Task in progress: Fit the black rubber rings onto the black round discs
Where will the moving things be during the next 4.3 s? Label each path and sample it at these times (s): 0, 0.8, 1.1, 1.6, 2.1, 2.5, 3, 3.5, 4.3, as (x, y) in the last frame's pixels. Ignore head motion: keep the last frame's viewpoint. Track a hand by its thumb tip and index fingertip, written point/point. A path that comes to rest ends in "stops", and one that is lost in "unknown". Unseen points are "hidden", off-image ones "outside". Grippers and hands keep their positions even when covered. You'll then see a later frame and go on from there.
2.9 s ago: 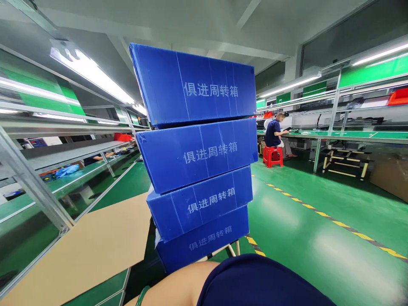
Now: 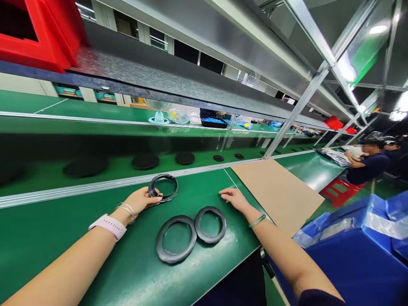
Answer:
black rubber ring: (163, 188) (167, 172) (169, 174) (164, 175) (169, 172) (168, 173) (169, 174) (166, 177) (173, 167)
small black round disc: (218, 158) (215, 158) (211, 155) (165, 173) (169, 175) (168, 175) (168, 177) (166, 178) (173, 168)
left hand: (167, 198)/(158, 192) (167, 198)/(164, 198) (170, 199)/(164, 197) (169, 196)/(161, 188) (168, 197)/(159, 188) (169, 197)/(160, 189) (169, 198)/(159, 188) (169, 198)/(160, 186) (166, 187)/(156, 184)
right hand: (222, 195)/(220, 193) (217, 159)/(215, 158) (214, 156)/(214, 156) (166, 181)/(165, 181) (168, 187)/(164, 187) (166, 186)/(165, 187) (165, 189)/(162, 183) (169, 181)/(171, 179) (175, 173)/(180, 166)

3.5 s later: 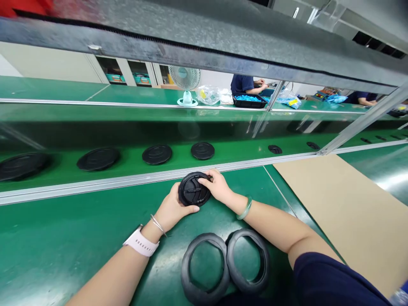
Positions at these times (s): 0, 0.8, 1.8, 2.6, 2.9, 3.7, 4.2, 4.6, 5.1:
black rubber ring: (194, 190) (204, 173) hidden (220, 151) stops
black rubber ring: (205, 268) (205, 268) (200, 191) (196, 185) (192, 184) (191, 185) stops
small black round disc: (194, 190) (203, 172) hidden (220, 150) stops
small black round disc: (275, 150) (275, 150) (274, 150) (248, 146) (196, 172) (192, 184) stops
left hand: (198, 204)/(188, 184) (195, 192)/(185, 184) (196, 199)/(196, 194) (201, 197)/(188, 189) (199, 197)/(185, 188) (197, 199)/(184, 185) stops
right hand: (199, 179)/(201, 177) (205, 171)/(210, 161) (267, 150)/(266, 144) (250, 144)/(249, 145) (200, 170)/(199, 170) (194, 187)/(193, 186) stops

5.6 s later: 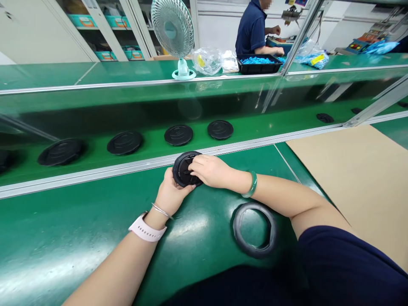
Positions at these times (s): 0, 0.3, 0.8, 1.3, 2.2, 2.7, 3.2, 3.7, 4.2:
black rubber ring: (189, 170) (189, 169) (191, 170) (191, 172) (244, 123) stops
small black round disc: (189, 170) (189, 169) (191, 169) (191, 171) (244, 122) stops
left hand: (196, 185)/(181, 171) (197, 184)/(182, 168) (198, 185)/(181, 168) (186, 172)/(181, 167) (190, 174)/(186, 168) (194, 177)/(192, 173) (200, 181)/(196, 175) outside/(145, 275) outside/(134, 287)
right hand: (192, 172)/(190, 170) (191, 170)/(184, 163) (195, 157)/(194, 152) (188, 174)/(189, 159) (222, 130)/(224, 122) (229, 136)/(229, 130) (246, 169)/(244, 157) (263, 189)/(255, 181) (275, 204)/(269, 198)

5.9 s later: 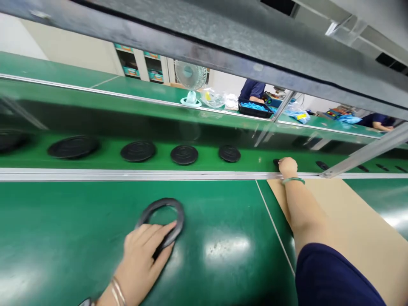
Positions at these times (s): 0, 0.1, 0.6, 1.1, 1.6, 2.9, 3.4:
black rubber ring: (160, 226) (173, 230) (155, 217) (157, 216) (158, 215) (161, 217) (158, 219)
small black round disc: hidden (265, 163) (237, 158) (147, 217) (153, 218) (157, 219) (155, 222)
left hand: (169, 242)/(175, 226) (168, 246)/(173, 233) (148, 242)/(148, 228) (157, 240)/(151, 217) (159, 239)/(150, 215) (156, 229)/(152, 213) (151, 221)/(150, 215)

